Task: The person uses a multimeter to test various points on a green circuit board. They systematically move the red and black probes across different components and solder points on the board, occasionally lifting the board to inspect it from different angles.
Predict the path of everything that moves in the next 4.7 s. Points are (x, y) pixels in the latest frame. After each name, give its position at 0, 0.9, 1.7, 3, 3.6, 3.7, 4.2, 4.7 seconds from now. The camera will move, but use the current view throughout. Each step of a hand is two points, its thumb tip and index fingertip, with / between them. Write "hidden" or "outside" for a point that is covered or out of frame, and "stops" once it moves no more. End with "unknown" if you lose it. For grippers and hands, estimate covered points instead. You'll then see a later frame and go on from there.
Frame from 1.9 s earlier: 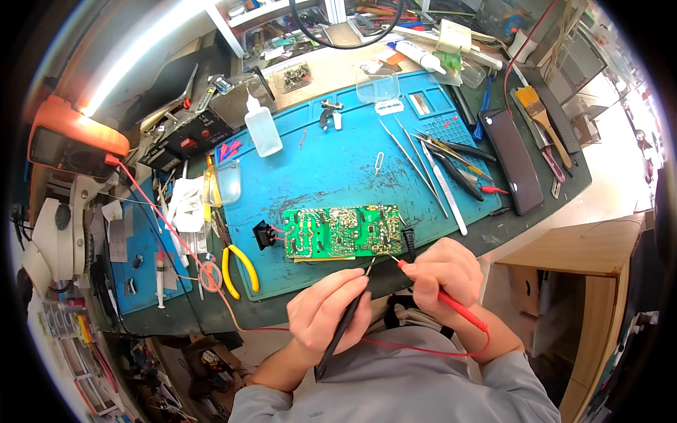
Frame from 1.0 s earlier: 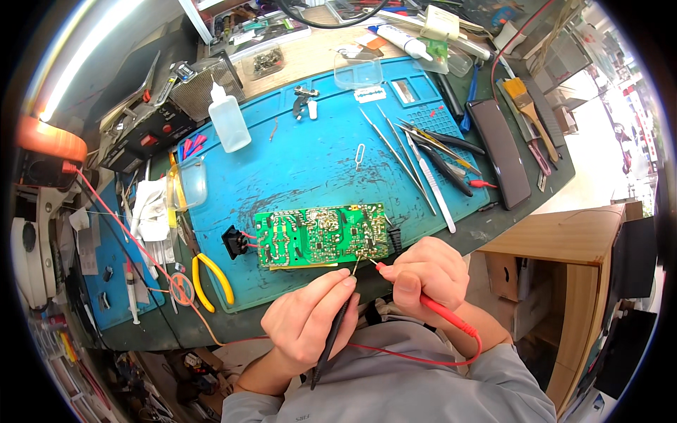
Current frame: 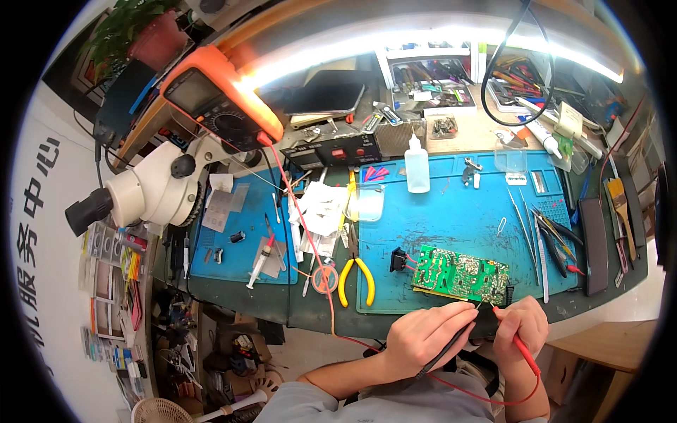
black multimeter probe: (449, 345) (435, 352) (434, 357) stops
left hand: (467, 324)/(473, 309) (456, 326)/(463, 316) (451, 334)/(461, 323) (454, 335)/(461, 324) stops
right hand: (505, 308)/(504, 317) (504, 318)/(502, 325) (503, 324)/(504, 333) (504, 322)/(507, 334) (506, 313)/(504, 320) (505, 313)/(503, 320) stops

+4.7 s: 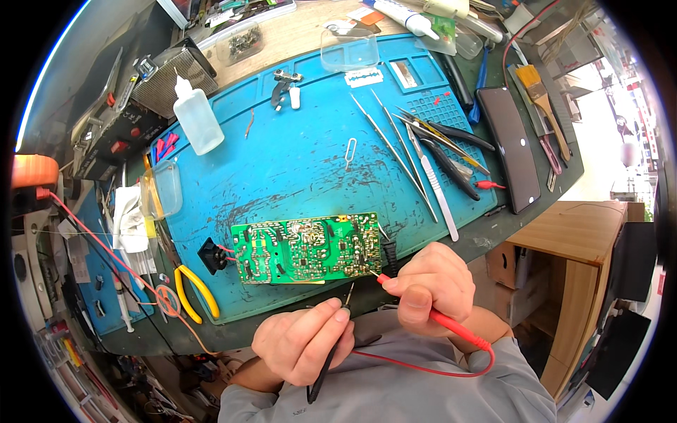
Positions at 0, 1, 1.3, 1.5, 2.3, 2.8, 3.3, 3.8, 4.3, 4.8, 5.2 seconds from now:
red multimeter probe: (434, 314) (428, 310) (428, 309) (427, 309) (455, 272) (452, 265) (444, 286) stops
black multimeter probe: (329, 354) (328, 352) (329, 352) (329, 351) (316, 351) stops
left hand: (341, 318)/(342, 309) (340, 314)/(342, 306) (340, 314)/(341, 304) (340, 313)/(341, 303) (346, 324)/(323, 303) (349, 322)/(326, 302) stops
right hand: (388, 282)/(391, 284) (380, 281)/(388, 279) (379, 277)/(389, 279) (379, 275)/(388, 280) (405, 260)/(415, 255) (414, 258)/(397, 258) (397, 283)/(394, 267) (406, 280)/(395, 264) (392, 273)/(396, 266) (389, 270)/(396, 266) (390, 267)/(398, 268)

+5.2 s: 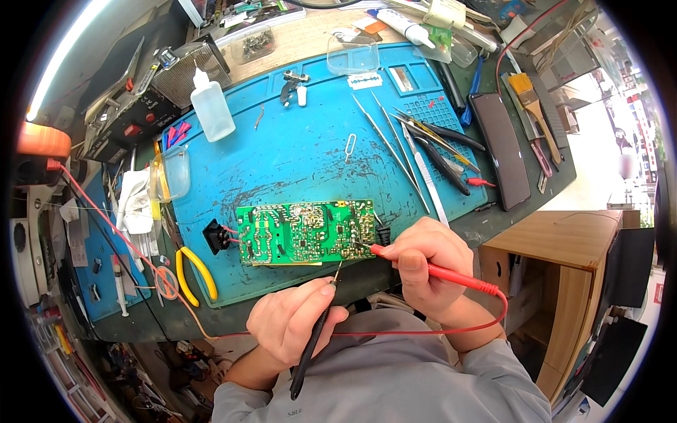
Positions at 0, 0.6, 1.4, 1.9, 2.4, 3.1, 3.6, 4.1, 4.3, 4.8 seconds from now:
red multimeter probe: (433, 270) (429, 282) (425, 287) (424, 288) (434, 257) stops
black multimeter probe: (313, 338) (315, 335) (315, 334) (315, 334) (314, 334) (313, 334) (312, 332) (304, 329) (302, 319) (308, 316)
right hand: (384, 252)/(391, 254) (379, 262)/(389, 266) (374, 261)/(383, 268) (374, 262)/(383, 268) (400, 240)/(390, 238) (386, 240)/(389, 242) (383, 239)/(388, 243) (393, 237)/(392, 231) (394, 236)/(392, 235) (390, 236)/(389, 239)

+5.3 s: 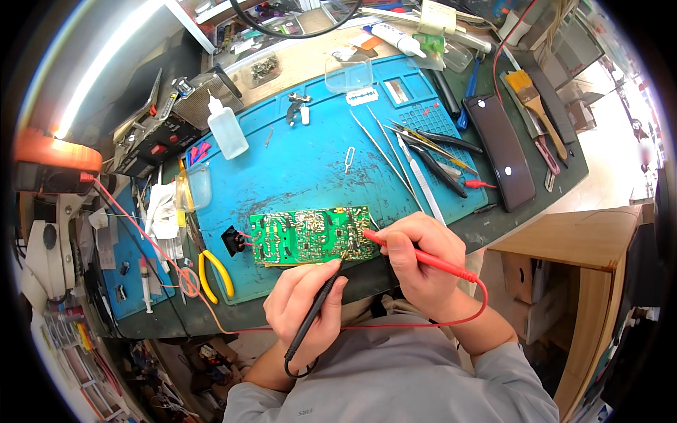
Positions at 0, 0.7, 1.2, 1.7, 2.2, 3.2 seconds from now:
black multimeter probe: (313, 311) (327, 305) (327, 305) (327, 305) (329, 305) hidden
right hand: (378, 234)/(383, 238) (403, 223)/(396, 235) stops

